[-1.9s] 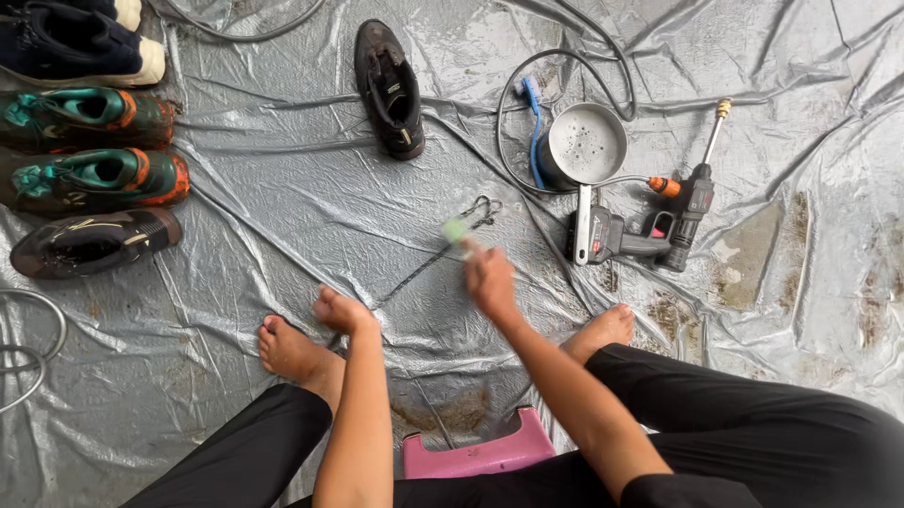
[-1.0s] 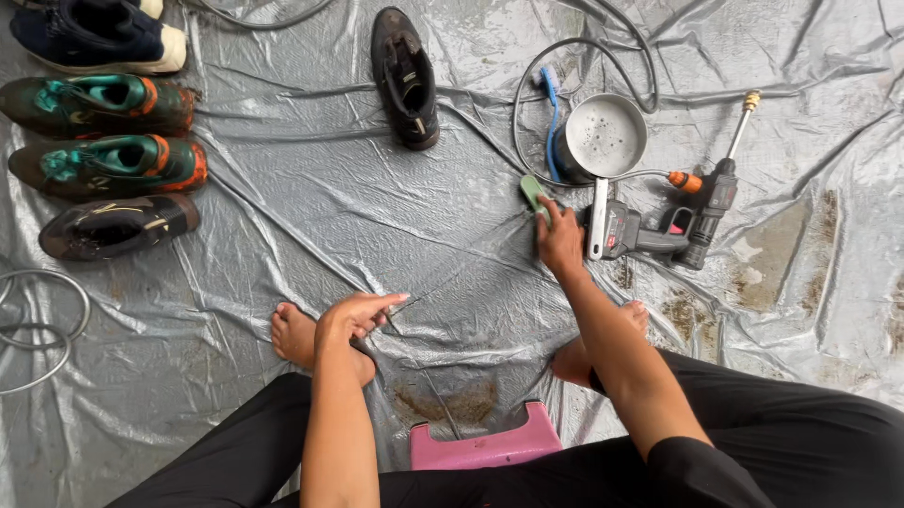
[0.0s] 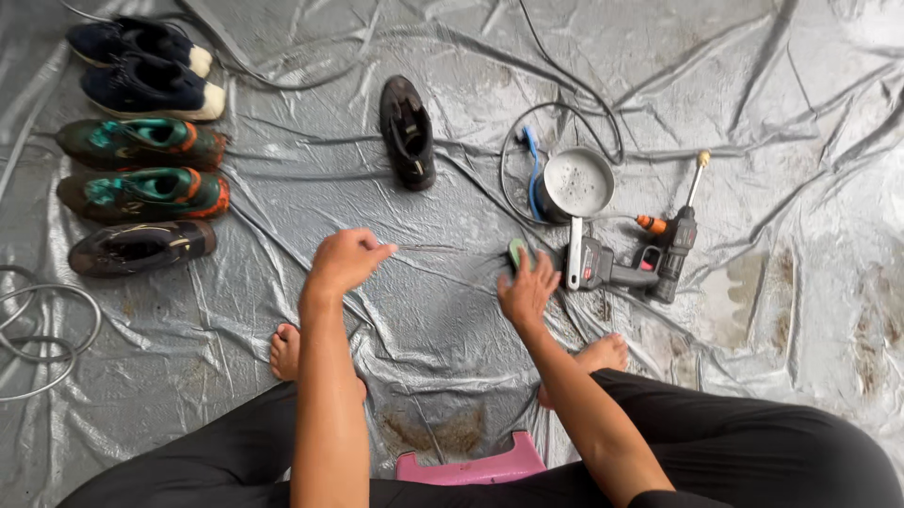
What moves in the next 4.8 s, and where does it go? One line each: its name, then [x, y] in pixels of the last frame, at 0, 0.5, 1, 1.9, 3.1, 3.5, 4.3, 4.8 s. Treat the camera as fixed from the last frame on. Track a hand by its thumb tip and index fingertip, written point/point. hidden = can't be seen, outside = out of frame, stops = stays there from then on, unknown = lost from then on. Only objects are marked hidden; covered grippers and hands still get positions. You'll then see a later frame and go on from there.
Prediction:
green scrub brush: [518, 257] [520, 300] [474, 297] [426, 294] [591, 197] stops
dark shoelace: [435, 250] [414, 287] [445, 237] [439, 259] [470, 275] [471, 277] [457, 260] [416, 276]
black cordless pressure washer gun: [665, 260] [665, 260] [665, 260] [665, 260] [665, 260] [671, 257] [675, 123] [517, 258]
left hand: [396, 256]/[382, 266] [404, 227]/[396, 208] [429, 270]/[452, 290] [429, 337]/[436, 351] [438, 320]/[435, 325] [439, 327]/[440, 334] [423, 247]/[420, 248] [377, 305]/[382, 306]
right hand: [499, 279]/[517, 249] [407, 275]/[400, 286] [455, 177]/[444, 180] [436, 300]/[430, 285] [655, 240]/[655, 244] [658, 258]/[655, 266] [660, 176]/[681, 185] [547, 295]/[580, 272]

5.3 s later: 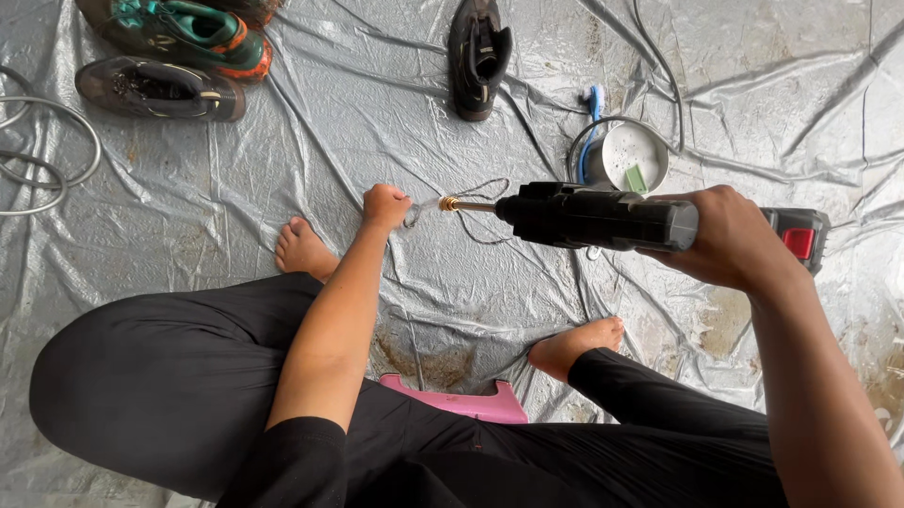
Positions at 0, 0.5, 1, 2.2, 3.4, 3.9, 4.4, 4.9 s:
dark shoelace: [463, 205] [459, 197] [457, 196] [461, 167] [411, 171] [395, 174] stops
black cordless pressure washer gun: [605, 220] [593, 221] [591, 219] [643, 220] [577, 231] [580, 212] [578, 219] [553, 203]
left hand: [415, 205]/[411, 207] [409, 206]/[409, 200] [402, 205]/[404, 199] [478, 139]/[481, 140] [462, 234]/[455, 229] [486, 249]/[472, 212] [494, 268]/[474, 216] [490, 273]/[472, 216]
right hand: [650, 253]/[663, 247] [637, 254]/[660, 253] [628, 256]/[649, 250] [677, 259]/[687, 252] [595, 263]/[606, 246] [597, 247]/[614, 242] [597, 252]/[608, 242] [565, 236]/[590, 232]

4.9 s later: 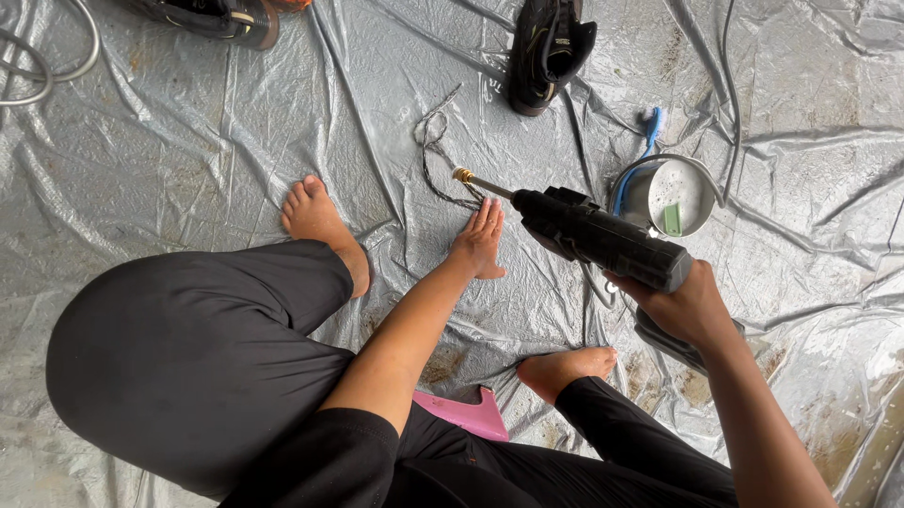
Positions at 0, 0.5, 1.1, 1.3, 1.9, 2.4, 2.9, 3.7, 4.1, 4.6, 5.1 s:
dark shoelace: [435, 158] [428, 169] [438, 177] [437, 174] [435, 174] [432, 176] [433, 179] [439, 179] [437, 187] [438, 192] [431, 192]
black cordless pressure washer gun: [605, 241] [601, 231] [582, 217] [575, 210] [674, 258] [650, 264] [610, 245] [664, 268] [652, 255] [628, 243] [674, 278]
left hand: [506, 283]/[501, 219] [504, 285]/[501, 220] [509, 291]/[513, 230] stops
right hand: [614, 287]/[640, 287] [607, 275]/[643, 290] [586, 259]/[626, 275] [581, 257]/[619, 270] [691, 305]/[718, 304] [671, 316]/[689, 316] [631, 293]/[664, 307] [679, 316]/[706, 315] [663, 304]/[688, 301] [648, 298]/[670, 300] [713, 334]/[757, 341]

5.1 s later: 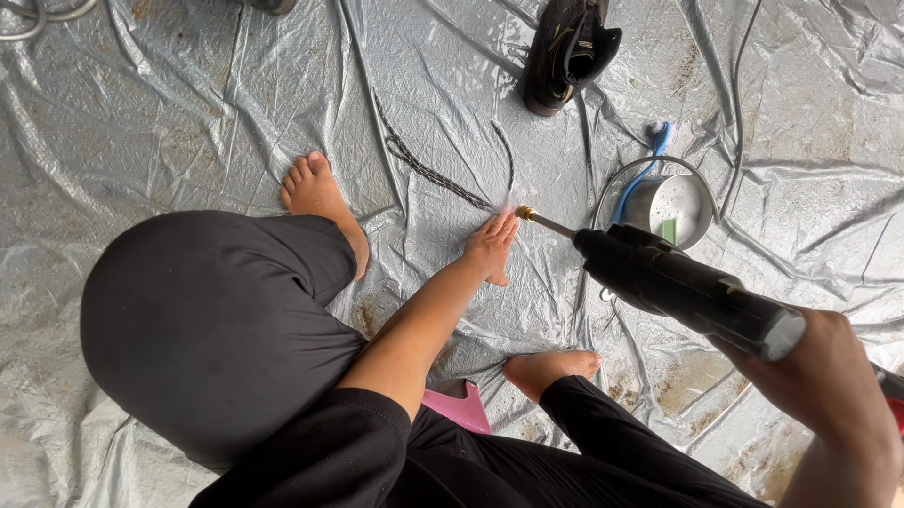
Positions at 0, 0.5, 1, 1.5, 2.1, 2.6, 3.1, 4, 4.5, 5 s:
dark shoelace: [441, 179] [439, 178] [438, 181] [444, 183] [443, 184] [440, 185] [438, 188] [442, 195] [444, 191] [450, 196]
black cordless pressure washer gun: [686, 289] [643, 268] [618, 251] [678, 261] [698, 254] [658, 267] [650, 263] [622, 257] [602, 234] [638, 248]
left hand: [509, 292]/[520, 229] [509, 292]/[521, 228] [511, 294]/[517, 236] [508, 292]/[522, 228] [508, 291]/[523, 228] [508, 292]/[522, 228] [508, 293]/[522, 228] [513, 293]/[522, 231] [521, 294]/[500, 263] [524, 293]/[516, 242]
right hand: [721, 347]/[762, 358] [677, 325]/[697, 326] [650, 306]/[682, 320] [690, 309]/[716, 316] [694, 302]/[729, 296] [673, 318]/[700, 315] [670, 312]/[705, 325] [659, 313]/[690, 323] [642, 296]/[646, 258] [668, 304]/[691, 293]

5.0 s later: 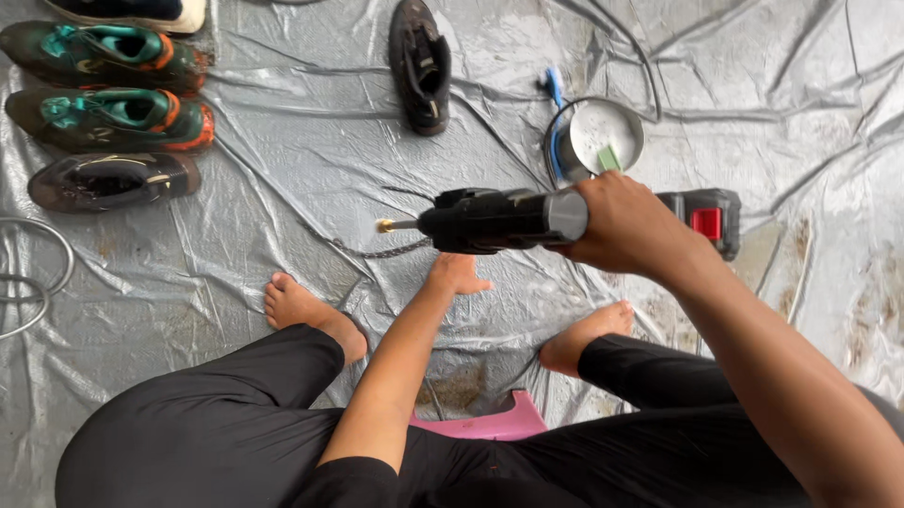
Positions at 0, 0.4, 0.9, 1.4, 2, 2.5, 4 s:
dark shoelace: [391, 251] [402, 251] [393, 257] [395, 250] [399, 249] [402, 256] [419, 204]
black cordless pressure washer gun: [508, 222] [550, 230] [519, 244] [566, 201] [802, 211] [691, 266] [786, 115]
left hand: [498, 295]/[473, 254] [503, 298]/[478, 247] [492, 282]/[474, 255] [466, 256]/[474, 218] [452, 252]/[452, 248] [453, 267]/[440, 261] [424, 190]/[427, 217]
right hand: [558, 254]/[579, 230] [598, 260]/[608, 246] [571, 274]/[570, 252] [599, 250]/[615, 225] [769, 209]/[761, 222] [682, 248]/[667, 255] [757, 201]/[777, 172]

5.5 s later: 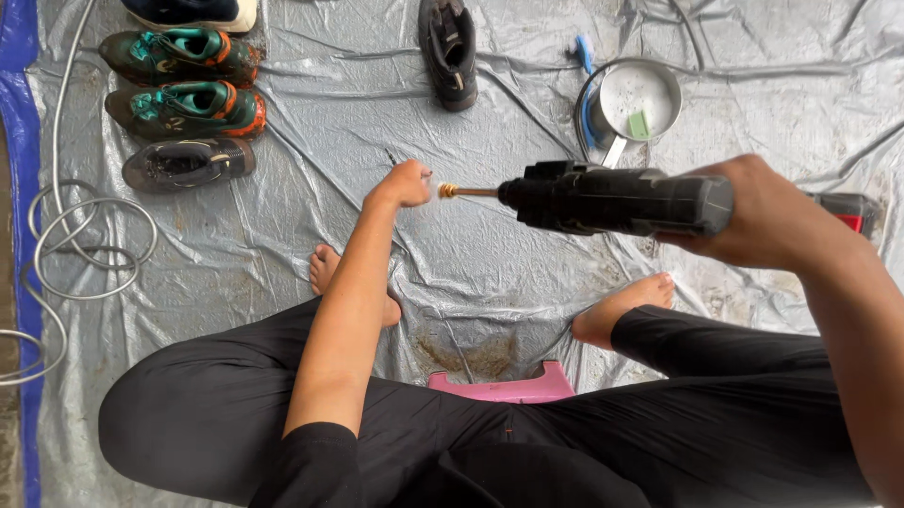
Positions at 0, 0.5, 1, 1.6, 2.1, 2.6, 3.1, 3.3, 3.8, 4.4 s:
dark shoelace: [400, 164] [437, 163] [416, 174] [442, 137] [408, 194] [394, 174] [447, 164] [407, 175] [370, 176] [403, 179]
black cordless pressure washer gun: [617, 200] [632, 192] [641, 210] [657, 188] [640, 210] [639, 204] [670, 192] [657, 192] [585, 173] [747, 90]
left hand: [430, 200]/[434, 193] [443, 153]/[429, 163] [427, 218]/[431, 229] [450, 125]/[432, 139] [389, 220]/[386, 222] [405, 236]/[404, 249] [447, 166]/[450, 179] [408, 193]/[410, 197] [433, 204]/[429, 206] [452, 219]/[435, 188]
right hand: [666, 249]/[689, 247] [681, 239]/[692, 225] [695, 255]/[712, 241] [703, 231]/[723, 215] [692, 246]/[709, 234] [690, 247]/[699, 229] [719, 231]/[741, 223] [704, 232]/[735, 221] [631, 212]/[649, 207] [747, 138]/[754, 108]

